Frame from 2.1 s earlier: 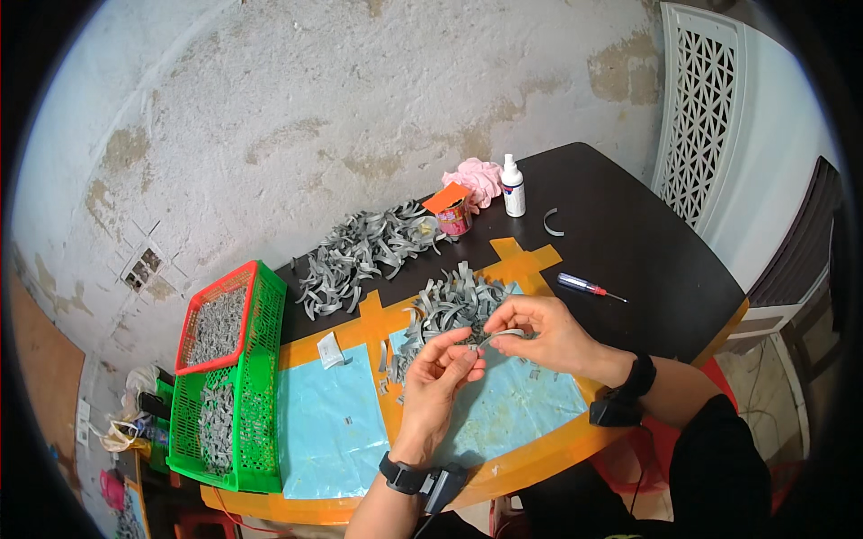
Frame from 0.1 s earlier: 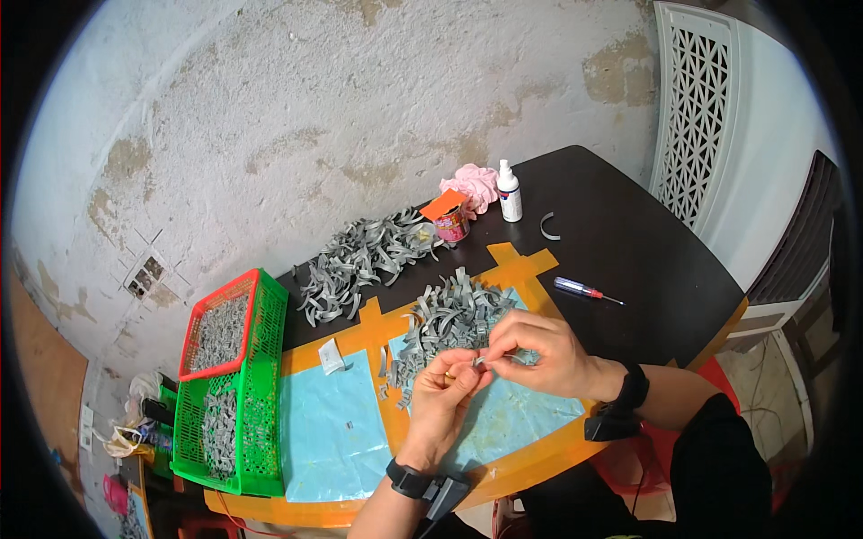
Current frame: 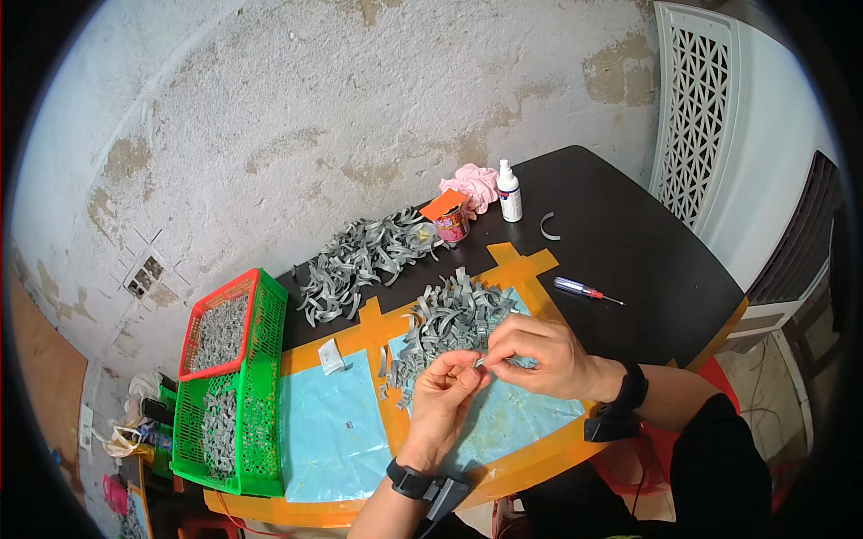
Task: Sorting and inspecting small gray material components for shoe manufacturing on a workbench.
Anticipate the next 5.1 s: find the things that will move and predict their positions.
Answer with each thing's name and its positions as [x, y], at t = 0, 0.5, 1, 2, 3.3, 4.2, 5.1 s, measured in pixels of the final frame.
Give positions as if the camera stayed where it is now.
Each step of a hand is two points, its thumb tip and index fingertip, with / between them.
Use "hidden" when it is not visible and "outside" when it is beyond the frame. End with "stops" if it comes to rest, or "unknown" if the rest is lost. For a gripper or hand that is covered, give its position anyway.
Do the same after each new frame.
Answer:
left hand: [473, 370]/[475, 354] [477, 369]/[473, 352] [480, 371]/[475, 354] [466, 370]/[465, 356] [485, 375]/[476, 375] [480, 367]/[471, 367] [468, 365]/[453, 354]
right hand: [498, 364]/[498, 357] [499, 365]/[499, 357] [500, 365]/[493, 362] [499, 359]/[481, 352] [498, 367]/[499, 368] [492, 362]/[491, 360] [491, 360]/[484, 345]

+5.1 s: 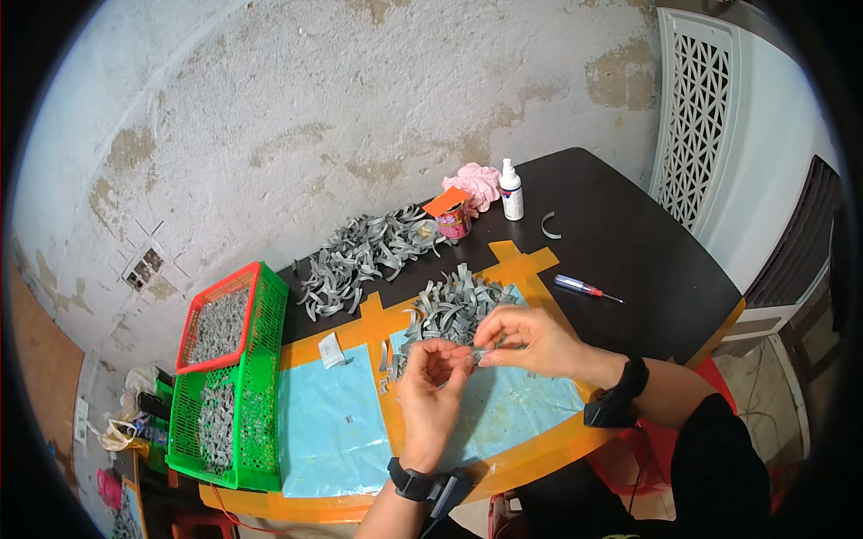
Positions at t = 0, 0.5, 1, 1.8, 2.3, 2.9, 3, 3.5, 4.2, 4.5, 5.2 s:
small curved gray strip: [480, 354] [484, 360] [487, 368] [487, 368] [481, 366] [482, 368] [482, 367] [480, 362] [482, 366] [483, 370] [484, 377]
left hand: [469, 359]/[454, 348] [490, 372]/[483, 354] [482, 368]/[488, 358] [484, 377]/[484, 370] [485, 373]/[480, 356] [484, 377]/[482, 361] [486, 377]/[484, 361] [483, 371]/[482, 352] [486, 373]/[482, 360] [489, 375]/[485, 361] [493, 385]/[487, 370]
right hand: [492, 355]/[485, 340] [492, 362]/[488, 346] [496, 362]/[493, 360] [501, 364]/[492, 360] [495, 364]/[488, 361] [495, 363]/[491, 353] [496, 365]/[492, 354] [495, 362]/[493, 352] [496, 362]/[491, 348] [496, 366]/[491, 351] [501, 372]/[497, 350]

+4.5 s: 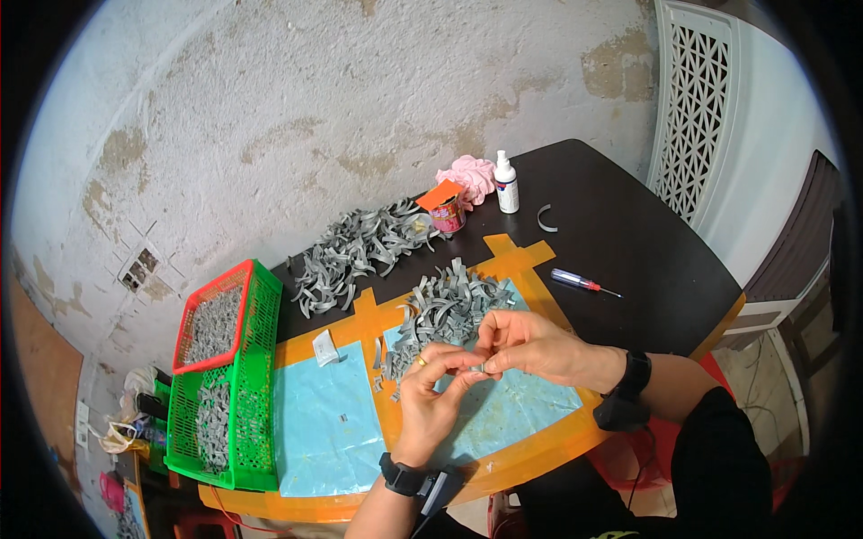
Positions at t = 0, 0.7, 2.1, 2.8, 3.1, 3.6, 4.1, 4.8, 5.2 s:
left hand: [485, 373]/[480, 359] [488, 383]/[482, 368] [483, 376]/[475, 360] [470, 366]/[470, 360] [470, 370]/[470, 362] [474, 372]/[473, 366] [474, 375]/[471, 368] [469, 366]/[470, 367] [444, 352]/[454, 352]
right hand: [491, 364]/[486, 349] [496, 371]/[493, 347] [489, 365]/[493, 349] [491, 361]/[502, 335] [491, 360]/[494, 342] [494, 357]/[497, 346] [493, 358]/[496, 345] [493, 365]/[485, 354] [488, 365]/[486, 349]

